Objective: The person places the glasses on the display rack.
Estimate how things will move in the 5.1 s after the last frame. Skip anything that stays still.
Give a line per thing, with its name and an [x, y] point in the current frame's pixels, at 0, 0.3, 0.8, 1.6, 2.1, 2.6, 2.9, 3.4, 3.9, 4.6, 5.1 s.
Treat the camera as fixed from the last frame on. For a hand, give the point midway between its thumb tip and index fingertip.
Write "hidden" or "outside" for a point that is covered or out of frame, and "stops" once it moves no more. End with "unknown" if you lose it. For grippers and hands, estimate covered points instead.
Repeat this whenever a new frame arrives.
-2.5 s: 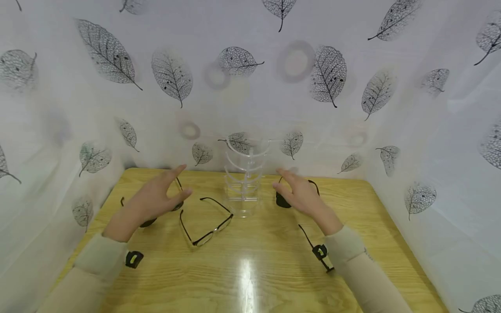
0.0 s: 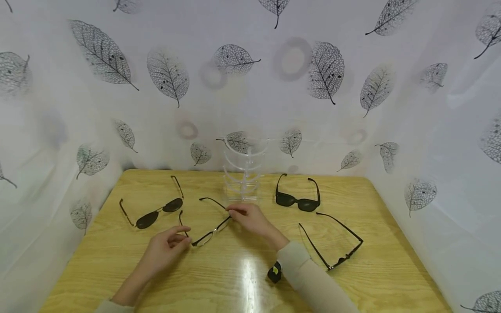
thin-framed clear eyeglasses: [214, 230] [215, 231] [215, 231] [213, 230] [218, 228] [224, 229] [230, 229] [240, 225] [245, 215] [243, 206] [244, 200]
left hand: [190, 234] [192, 236] [192, 237] [190, 230] [194, 225] [201, 221] [207, 220] [217, 216] [224, 205] [222, 196] [224, 191]
right hand: [227, 212] [227, 213] [227, 213] [229, 213] [236, 214] [243, 217] [249, 219] [260, 215] [264, 207] [262, 197] [262, 192]

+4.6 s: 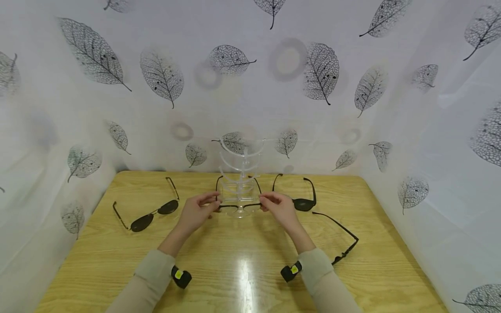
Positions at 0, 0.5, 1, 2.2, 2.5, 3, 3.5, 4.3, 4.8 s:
thin-framed clear eyeglasses: [240, 207] [241, 201] stops
left hand: [219, 198] [221, 192] [220, 189] [221, 189] [221, 190] [221, 191] [221, 190] [208, 196] [188, 199]
right hand: [259, 197] [259, 193] [258, 191] [257, 190] [256, 191] [256, 191] [257, 191] [256, 193] [229, 198]

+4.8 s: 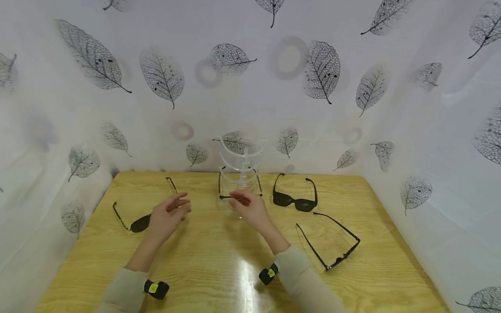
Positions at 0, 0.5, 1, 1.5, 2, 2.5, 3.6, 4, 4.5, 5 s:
left hand: [188, 199] [151, 210] [123, 223] [113, 226] [114, 224] [118, 222] [126, 225] [123, 223] [127, 217] [132, 213]
right hand: [229, 198] [207, 198] [188, 199] [180, 200] [176, 197] [174, 197] [173, 199] [173, 197] [180, 195] [187, 195]

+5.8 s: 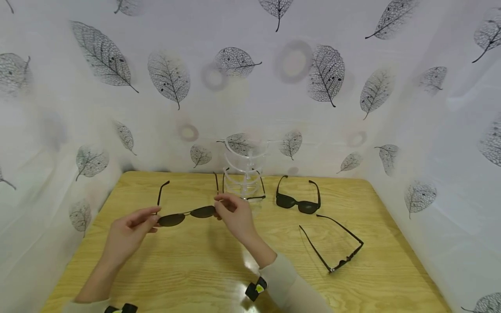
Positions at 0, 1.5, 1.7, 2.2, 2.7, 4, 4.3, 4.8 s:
metal-framed aviator sunglasses: [187, 214] [227, 219] [234, 214] [238, 204] [240, 198] [243, 187] stops
left hand: [158, 213] [199, 211] [206, 207] [213, 198] [214, 193] [218, 183] stops
right hand: [213, 202] [254, 214] [260, 209] [263, 199] [264, 194] [265, 182] stops

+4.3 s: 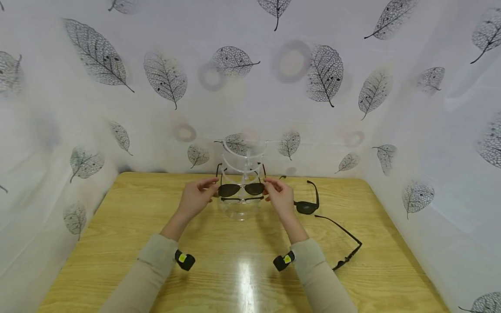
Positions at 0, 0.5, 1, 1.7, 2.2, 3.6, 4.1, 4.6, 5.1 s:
left hand: [217, 183] [219, 182] [219, 182] [220, 182] [220, 183] [216, 185] [222, 203] [248, 208] [273, 207]
right hand: [265, 182] [266, 181] [265, 182] [265, 182] [266, 182] [269, 179] [287, 184] [310, 191] [323, 194]

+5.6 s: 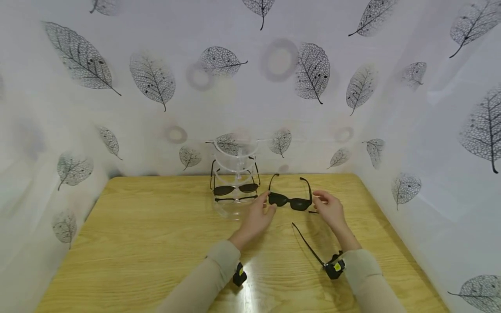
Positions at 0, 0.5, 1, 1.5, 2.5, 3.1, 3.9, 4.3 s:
thick black-framed sunglasses: [289, 201] [289, 201] [291, 202] [292, 200] [298, 201] [290, 204] [276, 205] [263, 201]
left hand: [273, 198] [274, 196] [276, 196] [278, 193] [279, 194] [270, 201] [254, 207] [237, 202]
right hand: [314, 195] [310, 197] [311, 197] [312, 195] [318, 191] [310, 190] [297, 189] [286, 187]

